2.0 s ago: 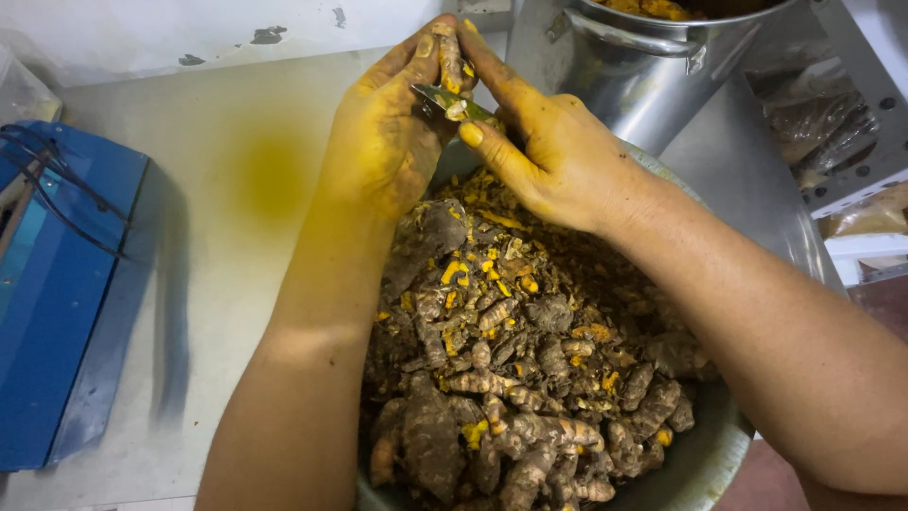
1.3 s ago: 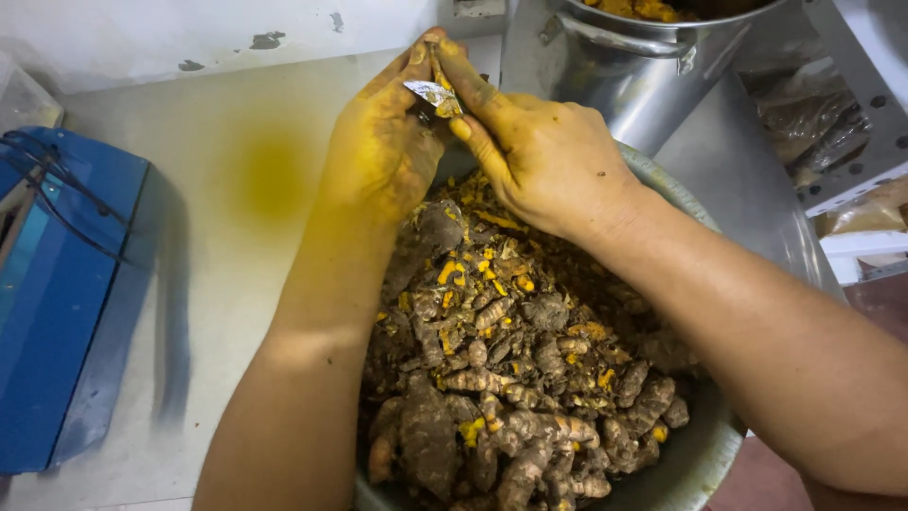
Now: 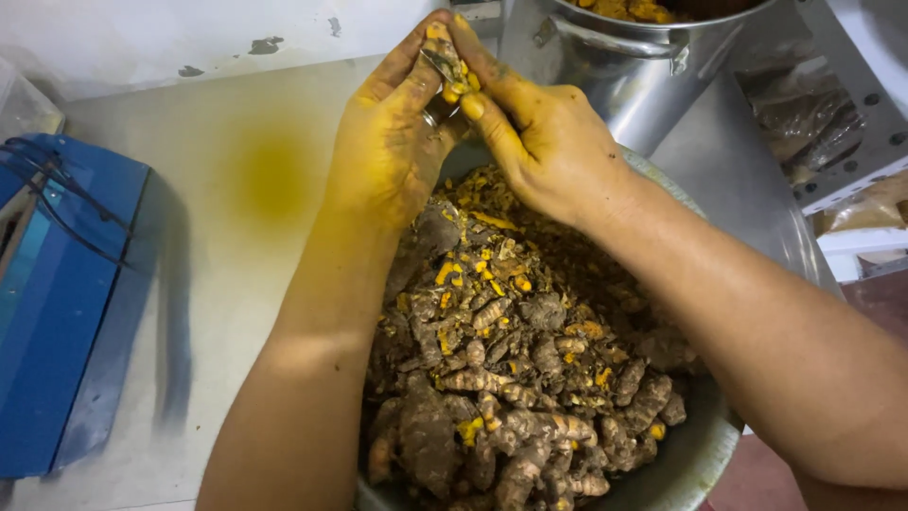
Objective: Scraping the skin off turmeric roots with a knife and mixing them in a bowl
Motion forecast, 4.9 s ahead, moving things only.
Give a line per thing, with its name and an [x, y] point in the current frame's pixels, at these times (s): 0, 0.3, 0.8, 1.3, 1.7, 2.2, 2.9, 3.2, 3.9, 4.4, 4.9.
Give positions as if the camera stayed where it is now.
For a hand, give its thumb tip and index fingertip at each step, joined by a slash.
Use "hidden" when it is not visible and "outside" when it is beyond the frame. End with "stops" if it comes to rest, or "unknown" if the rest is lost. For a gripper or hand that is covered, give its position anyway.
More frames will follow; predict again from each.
small kitchen knife: [454, 77] [452, 86] [450, 84] [455, 78] [454, 81] [466, 55] [472, 47] [499, 55] [467, 80] [468, 78] [459, 84]
slender turmeric root: [447, 65] [453, 69] [461, 71] [459, 80] [460, 75] [458, 100] [462, 94] [432, 78] [449, 112] stops
left hand: [433, 65]/[440, 21] [439, 88]/[442, 44] [449, 85]/[455, 55] [452, 82]/[465, 57] [452, 86]/[456, 55] [459, 81]/[468, 63] [460, 81]/[477, 72] [421, 55]/[445, 41] [448, 80]/[463, 84] [450, 81]/[459, 84] [439, 107]/[459, 82]
right hand: [472, 105]/[455, 24] [460, 111]/[463, 12] [461, 109]/[473, 9] [464, 100]/[466, 15] [464, 107]/[468, 12] [477, 84]/[463, 22] [487, 79]/[468, 29] [495, 70]/[488, 65] [433, 155]/[489, 100] [432, 151]/[494, 107] [427, 150]/[474, 91]

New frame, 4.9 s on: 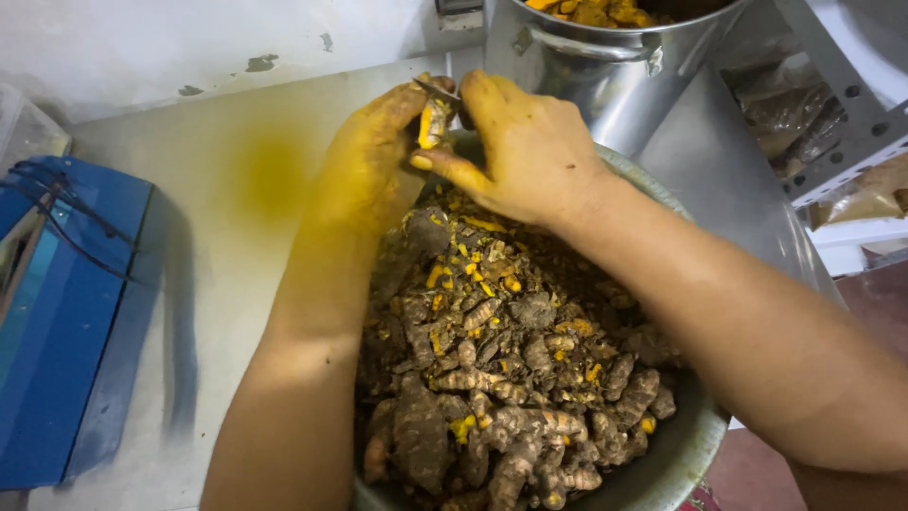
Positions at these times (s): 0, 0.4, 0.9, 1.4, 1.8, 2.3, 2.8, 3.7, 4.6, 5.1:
small kitchen knife: [445, 95] [446, 123] [430, 128] [427, 128] [430, 127] [431, 129] [427, 134] [441, 138] [457, 87] [444, 129]
left hand: [428, 118]/[446, 93] [428, 90]/[442, 88] [431, 103]/[432, 102] [432, 97]/[440, 97] [430, 97]/[437, 98] [425, 96]/[434, 101] [421, 92]/[434, 94] [431, 82]/[442, 97] [435, 91]/[453, 74] [442, 97]/[458, 81]
right hand: [417, 159]/[461, 101] [419, 157]/[460, 117] [419, 159]/[459, 130] [419, 158]/[459, 129] [421, 158]/[463, 131] [420, 160]/[463, 135] [423, 156]/[462, 138] [427, 158]/[473, 127] [430, 152]/[479, 97] [433, 153]/[479, 123]

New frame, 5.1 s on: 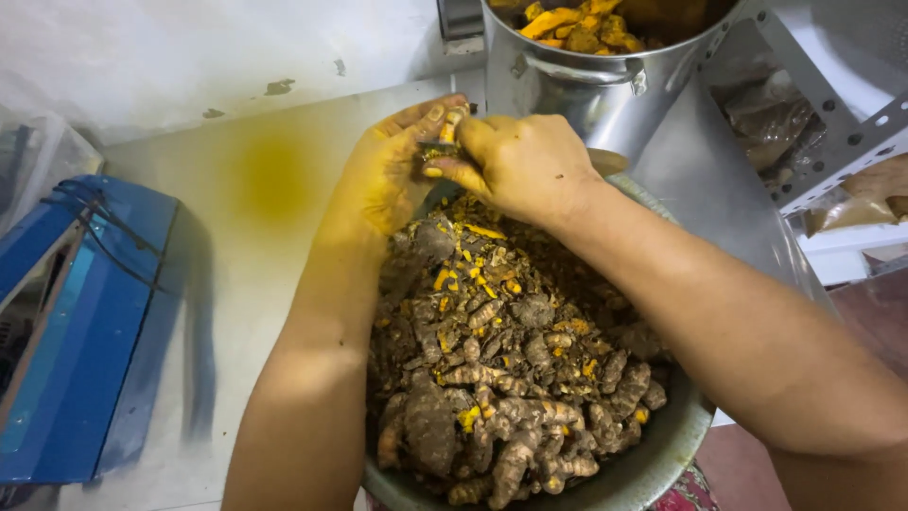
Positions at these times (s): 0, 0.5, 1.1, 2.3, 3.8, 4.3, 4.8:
small kitchen knife: [445, 148] [449, 131] [445, 133] [431, 127] [453, 95] [459, 84] [456, 86]
slender turmeric root: [448, 133] [449, 141] [445, 139] [432, 97] [443, 106] stops
left hand: [443, 119]/[457, 104] [448, 111]/[457, 106] [438, 122]/[451, 105] [435, 124]/[430, 74] [440, 126]/[436, 86] stops
right hand: [436, 169]/[477, 141] [436, 174]/[474, 135] [431, 170]/[471, 126] [438, 139]/[454, 45] [458, 112]/[445, 48] [463, 101]/[446, 60] [460, 107]/[447, 52]

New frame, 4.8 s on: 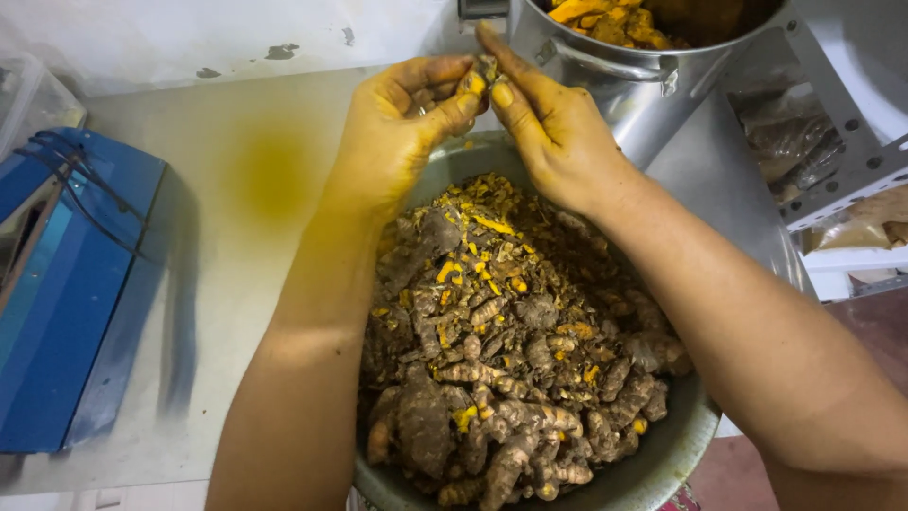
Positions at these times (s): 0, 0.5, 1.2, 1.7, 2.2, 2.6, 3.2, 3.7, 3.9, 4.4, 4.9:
small kitchen knife: [491, 71] [478, 86] [493, 63] [499, 63] [509, 73] [480, 97] [494, 76] [490, 80] [480, 81] [494, 74] [484, 80]
left hand: [476, 108]/[466, 68] [476, 100]/[468, 63] [486, 100]/[474, 74] [489, 100]/[479, 77] [492, 87]/[485, 74] [466, 109]/[471, 76] [487, 104]/[474, 90] [488, 105]/[465, 89] [480, 103]/[459, 88] [490, 100]/[476, 95] [487, 112]/[466, 91]
right hand: [494, 95]/[485, 33] [487, 106]/[483, 34] [499, 87]/[484, 42] [505, 79]/[476, 46] [511, 77]/[484, 63] [487, 110]/[493, 40] [497, 94]/[489, 52] [495, 94]/[482, 51] [489, 99]/[482, 60] [499, 90]/[486, 77] [493, 100]/[479, 60]

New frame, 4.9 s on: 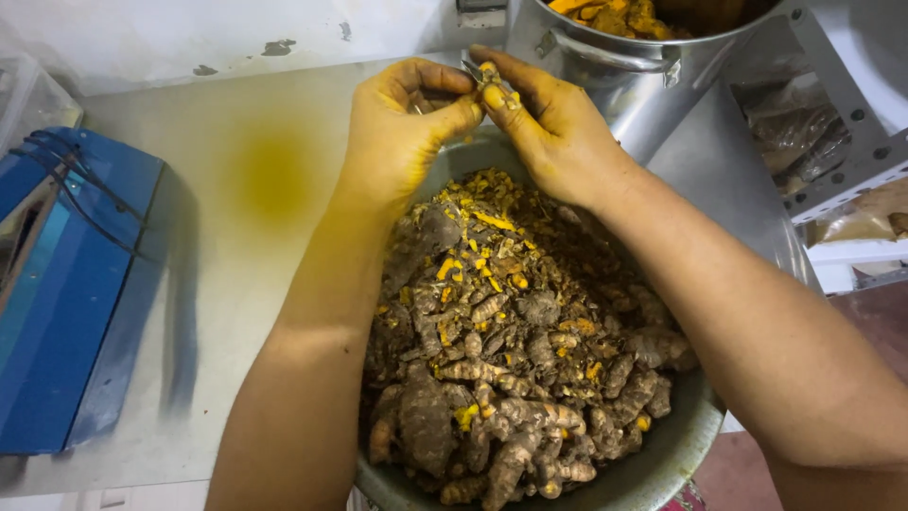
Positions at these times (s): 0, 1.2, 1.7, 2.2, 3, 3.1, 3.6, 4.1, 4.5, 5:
small kitchen knife: [480, 75] [524, 231] [531, 233] [513, 227] [512, 169] [500, 165] [470, 200] [488, 191] [509, 239] [524, 232]
left hand: [483, 109]/[462, 87] outside [474, 139]/[476, 115] [488, 137]/[485, 121] [451, 74]/[455, 77] [450, 77]/[449, 83] [461, 100]/[453, 111] [476, 144]/[452, 131] [465, 140]/[448, 137] [474, 136]/[458, 134]
right hand: [489, 96]/[474, 55] [491, 205]/[493, 195] [511, 234]/[493, 183] [486, 210]/[532, 203] [535, 221]/[520, 191] [529, 208]/[528, 204] [471, 209]/[507, 234] [498, 221]/[498, 207] [531, 246]/[533, 241] [546, 256]/[557, 244]

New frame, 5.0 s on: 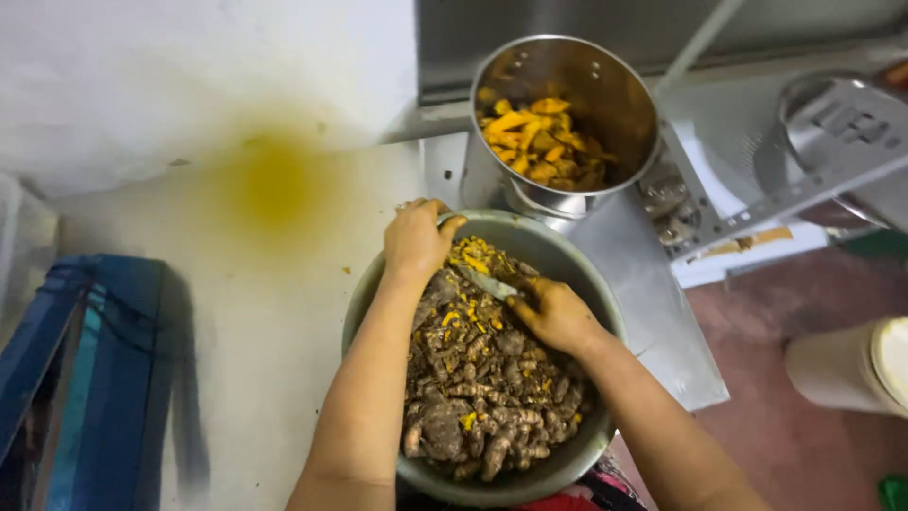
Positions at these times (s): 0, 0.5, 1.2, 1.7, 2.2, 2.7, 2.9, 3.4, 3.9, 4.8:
small kitchen knife: [495, 287] [486, 289] [486, 289] [491, 302] [502, 272] [510, 261] [501, 273] [499, 274] [527, 274] [508, 301]
left hand: [462, 221]/[449, 217] [460, 220]/[444, 217] [460, 215]/[442, 211] [474, 216]/[450, 214] [476, 216]/[459, 209] [504, 332]/[496, 317] [500, 340]/[492, 321] [500, 345]/[484, 333] [512, 277]/[503, 266] [503, 271]/[504, 271]
right hand: [512, 304]/[518, 295] [502, 308]/[507, 296] [503, 307]/[507, 289] [508, 321]/[510, 295] [516, 285]/[520, 278] [525, 276]/[527, 274] [514, 285]/[517, 279] [516, 288]/[519, 279] [536, 292]/[536, 284] [503, 315]/[525, 308]

